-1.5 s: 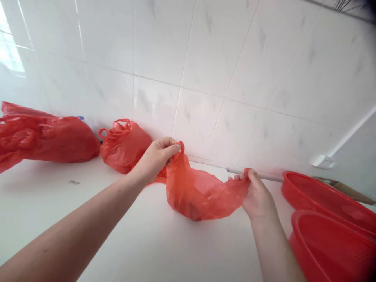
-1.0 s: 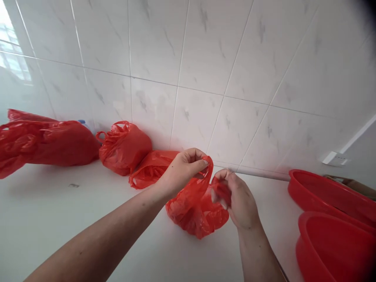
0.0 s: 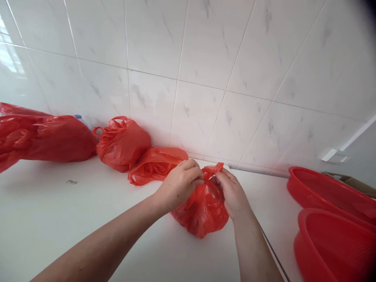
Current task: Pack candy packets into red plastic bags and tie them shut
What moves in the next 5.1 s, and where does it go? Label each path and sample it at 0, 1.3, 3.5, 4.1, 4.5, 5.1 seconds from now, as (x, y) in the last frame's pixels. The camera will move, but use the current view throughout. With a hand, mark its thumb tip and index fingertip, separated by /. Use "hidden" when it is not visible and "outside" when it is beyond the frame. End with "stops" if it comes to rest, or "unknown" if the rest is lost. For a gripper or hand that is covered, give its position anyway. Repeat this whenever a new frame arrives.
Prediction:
red plastic bag: (201, 206) (197, 207) (199, 215) (206, 217) (207, 220) (149, 210)
left hand: (200, 179)/(203, 185) (176, 196)/(176, 203) (192, 213)/(199, 199) (196, 232)/(206, 225) (203, 239)/(205, 238) (138, 203)/(152, 194)
right hand: (215, 170)/(210, 174) (217, 178)/(214, 175) unknown

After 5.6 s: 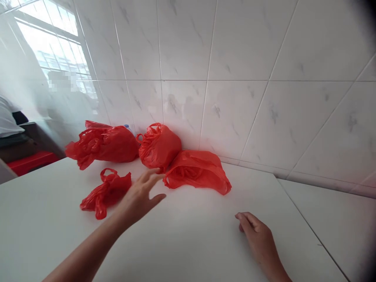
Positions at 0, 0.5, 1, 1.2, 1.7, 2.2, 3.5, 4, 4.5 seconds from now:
red plastic bag holding spare bags: (197, 172) (203, 173) (223, 183) (222, 184) (209, 174) (207, 174) (200, 171) (195, 170) (195, 170)
red plastic bag: hidden hidden hidden hidden hidden (240, 212) (210, 225) (244, 234) (254, 213)
left hand: (162, 192)/(166, 176) (204, 190)/(206, 181) (216, 198)/(223, 197) (211, 194)/(215, 182) (198, 183)/(196, 166) (199, 177)/(202, 168) (204, 188)/(209, 178) (243, 237)/(233, 211) (209, 198)/(215, 200)
right hand: (238, 215)/(237, 225) (222, 213)/(218, 209) (222, 207)/(227, 194) (222, 210)/(220, 211) (255, 206)/(259, 209) (253, 218)/(245, 207) (237, 224)/(237, 230) (259, 207)/(256, 204) (283, 200)/(277, 200)

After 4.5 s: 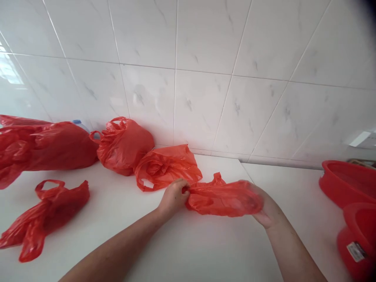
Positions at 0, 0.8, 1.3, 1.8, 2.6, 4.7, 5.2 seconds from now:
red plastic bag: (223, 198) (223, 197) (223, 200) (217, 211) (223, 219) (220, 211) (223, 213)
left hand: (184, 193)/(190, 194) (208, 201)/(205, 205) (192, 181)/(188, 184) (205, 205)/(211, 201) (204, 221)/(216, 211) (201, 208)/(204, 197) (200, 210)/(205, 195)
right hand: (245, 182)/(240, 182) (214, 193)/(216, 202) unknown

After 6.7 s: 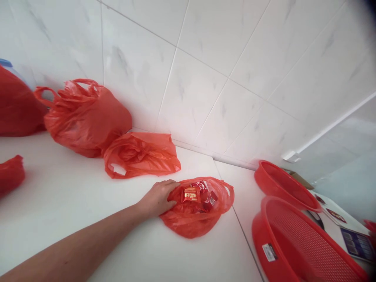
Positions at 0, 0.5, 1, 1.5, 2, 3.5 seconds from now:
red plastic bag: (196, 208) (196, 208) (196, 208) (194, 208) (196, 210) (209, 205)
left hand: (173, 201)/(184, 190) (173, 201)/(184, 189) (173, 201)/(183, 188) (175, 190)/(180, 182) (159, 196)/(165, 200) (207, 180)/(215, 169)

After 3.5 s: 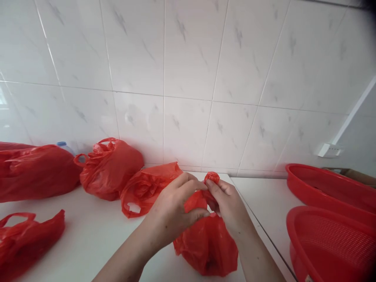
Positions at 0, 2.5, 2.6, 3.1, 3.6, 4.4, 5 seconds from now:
red plastic bag holding spare bags: (149, 186) (149, 186) (149, 186) (149, 186) (149, 186) (149, 186) (166, 185)
red plastic bag: (207, 235) (203, 245) (205, 249) (206, 256) (204, 261) (43, 251) (43, 251)
right hand: (208, 179)/(206, 196) (208, 239)/(205, 233) (211, 240)/(205, 220) (214, 221)/(207, 226) (218, 221)/(211, 219) (184, 230)/(179, 219) (163, 216)/(165, 206)

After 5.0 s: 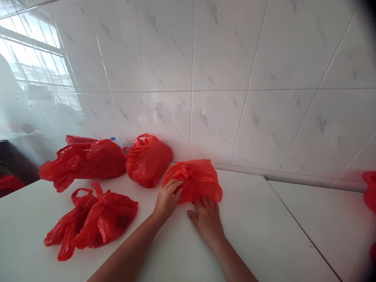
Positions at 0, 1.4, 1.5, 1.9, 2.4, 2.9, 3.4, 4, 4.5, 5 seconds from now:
red plastic bag holding spare bags: (194, 180) (202, 190) (198, 186) (187, 187) (188, 175) stops
red plastic bag: hidden (207, 207) (209, 212) (240, 239) (223, 237) (248, 221) (253, 220) (262, 233) (249, 223) (224, 213)
crumpled red plastic bag: hidden hidden hidden hidden hidden (182, 190) (193, 200) stops
left hand: (181, 189)/(185, 183) (187, 200)/(187, 194) (184, 199)/(185, 197) (173, 190)/(175, 187) (216, 234)/(221, 219) (174, 193)/(180, 187) (180, 195)/(184, 183) (204, 218)/(211, 222) (225, 263)/(217, 244) (201, 205)/(198, 209)
right hand: (192, 210)/(193, 200) (215, 206)/(212, 205) (217, 206)/(218, 209) (257, 217)/(247, 219) (234, 249)/(227, 229) (279, 234)/(268, 223) (256, 232)/(247, 228) unknown

